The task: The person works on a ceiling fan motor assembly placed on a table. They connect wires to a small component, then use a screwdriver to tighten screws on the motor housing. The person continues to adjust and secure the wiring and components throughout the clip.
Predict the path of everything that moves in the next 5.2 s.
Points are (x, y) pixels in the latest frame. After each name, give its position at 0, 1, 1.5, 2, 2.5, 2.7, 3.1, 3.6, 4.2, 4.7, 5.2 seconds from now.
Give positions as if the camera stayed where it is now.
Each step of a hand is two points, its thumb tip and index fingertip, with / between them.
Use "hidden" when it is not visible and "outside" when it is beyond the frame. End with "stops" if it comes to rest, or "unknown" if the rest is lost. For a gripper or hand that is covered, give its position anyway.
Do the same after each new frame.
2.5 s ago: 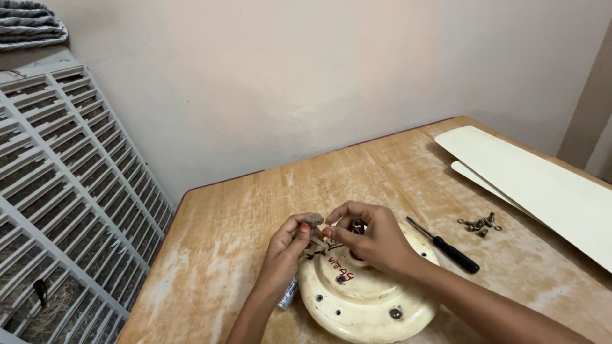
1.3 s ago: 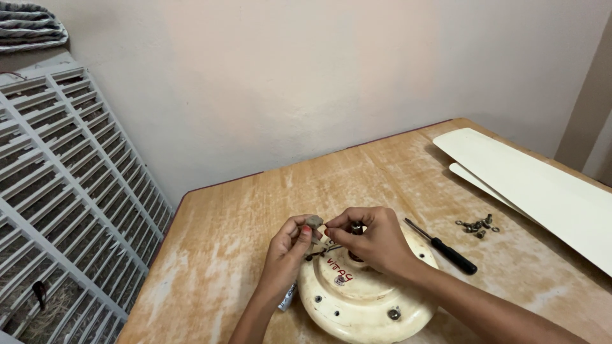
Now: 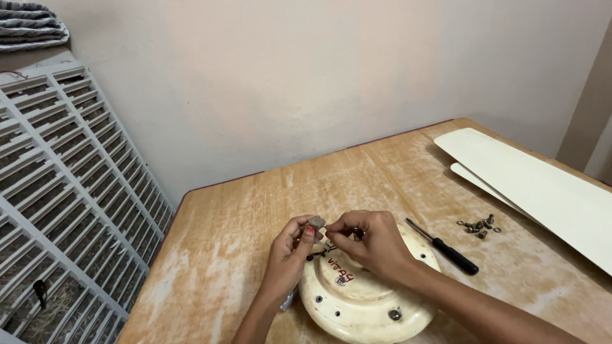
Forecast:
grey plastic terminal block with bracket: (316, 224) (317, 224) (316, 223) (317, 226) (317, 226) (318, 226) (318, 226) (321, 225) (311, 222) (299, 224) (303, 226)
left hand: (313, 227)/(320, 220) (319, 230)/(325, 218) (318, 231)/(321, 217) (322, 235)/(316, 214) (324, 238)/(317, 213) (324, 237)/(317, 212) (324, 236)/(317, 212) (327, 236)/(321, 213) (316, 229)/(315, 211) (291, 222)/(311, 214) (298, 226)/(314, 214)

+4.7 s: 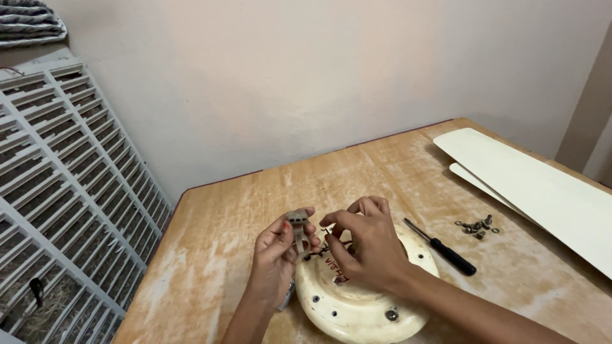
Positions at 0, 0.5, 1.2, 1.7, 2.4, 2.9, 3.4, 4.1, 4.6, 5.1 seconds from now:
grey plastic terminal block with bracket: (298, 223) (302, 224) (294, 224) (306, 227) (302, 228) (301, 227) (300, 228) (304, 231) (295, 226) (316, 229)
left hand: (290, 221)/(310, 213) (296, 225)/(313, 213) (310, 230)/(290, 203) (323, 234)/(301, 197) (319, 233)/(295, 198) (313, 231)/(291, 216) (315, 233)/(297, 205) (319, 240)/(306, 210) (316, 231)/(310, 213) (329, 241)/(328, 210)
right hand: (333, 240)/(325, 224) (326, 243)/(326, 234) (327, 231)/(319, 225) (331, 231)/(326, 216) (330, 239)/(327, 234) (332, 241)/(327, 237) (329, 240)/(328, 232) (335, 243)/(329, 234) (337, 240)/(329, 219) (325, 240)/(322, 215)

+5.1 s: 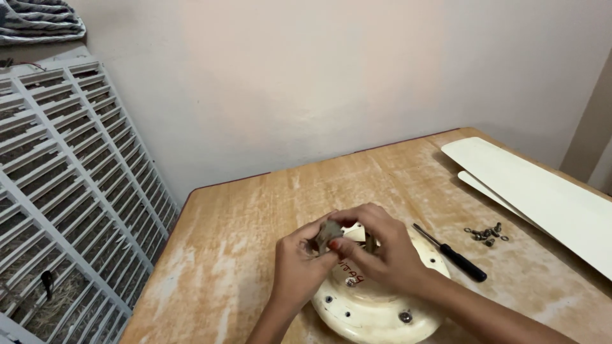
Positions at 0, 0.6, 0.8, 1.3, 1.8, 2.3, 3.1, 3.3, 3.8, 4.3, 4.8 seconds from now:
grey plastic terminal block with bracket: (328, 232) (345, 220) (344, 232) (366, 258) (328, 249) (316, 226) (348, 241) (370, 252) (380, 254) (373, 268) (385, 269)
left hand: (340, 245)/(340, 214) (349, 247)/(332, 210) (350, 256)/(335, 224) (356, 266)/(355, 248) (338, 254)/(339, 238) (297, 225)/(318, 223) (326, 237)/(345, 239) (349, 249)/(363, 253) (367, 260)/(373, 254) (370, 275)/(368, 243) (381, 282)/(380, 251)
right hand: (337, 244)/(335, 218) (349, 231)/(347, 208) (353, 239)/(351, 217) (443, 219)/(440, 215) (434, 261)/(427, 259) (435, 254)/(431, 249) (421, 238)/(413, 230) (412, 263)/(403, 254) (402, 272)/(394, 270) (397, 281)/(391, 280) (402, 272)/(390, 271)

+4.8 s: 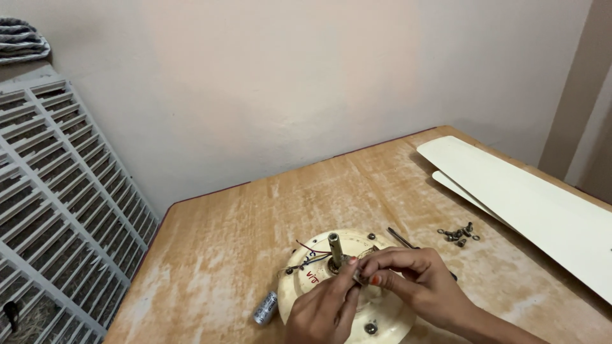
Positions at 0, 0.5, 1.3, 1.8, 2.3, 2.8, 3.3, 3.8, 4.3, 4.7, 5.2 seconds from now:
grey plastic terminal block with bracket: (359, 275) (357, 273) (359, 276) (361, 278) (367, 274) (367, 283) (365, 271) (367, 282) (364, 287) (376, 319) (373, 313)
left hand: (355, 289)/(351, 259) (361, 297)/(351, 253) (351, 285)/(348, 267) (347, 285)/(348, 271) (357, 293)/(356, 275) (374, 300)/(359, 268) (368, 296)/(360, 263) (360, 290)/(352, 274) (354, 290)/(347, 280) (373, 326)/(367, 328) (361, 317)/(353, 319)
right hand: (376, 277)/(365, 277) (383, 278)/(372, 276) (380, 277)/(371, 274) (376, 283)/(369, 275) (374, 281)/(365, 245) (378, 278)/(365, 250) (380, 276)/(383, 257) (380, 290)/(388, 284) (393, 322)/(384, 313) (422, 339)/(402, 321) (390, 322)/(391, 310)

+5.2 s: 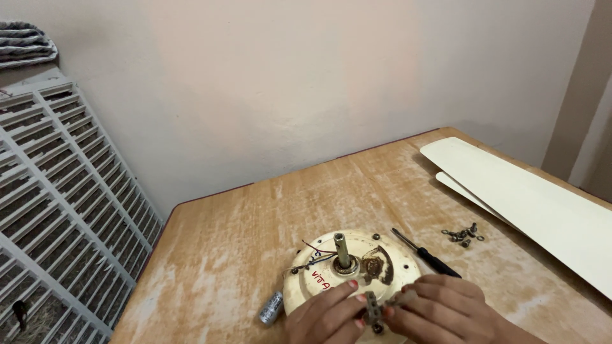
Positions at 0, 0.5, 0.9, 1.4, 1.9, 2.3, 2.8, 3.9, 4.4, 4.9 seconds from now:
grey plastic terminal block with bracket: (376, 312) (361, 259) (354, 261) (351, 264) (350, 262) (340, 257) (338, 257) (340, 253) stops
thin red motor wire: (315, 247) (315, 247) (325, 253) (329, 249) (329, 228) stops
left hand: (364, 316)/(357, 318) (329, 258)/(320, 231) (342, 255)/(331, 239) (339, 254)/(332, 234) (334, 255)/(333, 235) (328, 262)/(332, 239) (339, 270)/(332, 242) (343, 262)/(336, 241) (343, 256)/(336, 240) (342, 256)/(335, 240)
right hand: (392, 321)/(393, 309) (385, 269)/(374, 253) (381, 272)/(367, 256) (384, 279)/(364, 263) (381, 276)/(361, 260) (364, 267)/(351, 252) (361, 265)/(350, 253) (358, 261)/(354, 251) (357, 261)/(349, 248) (359, 254)/(357, 232)

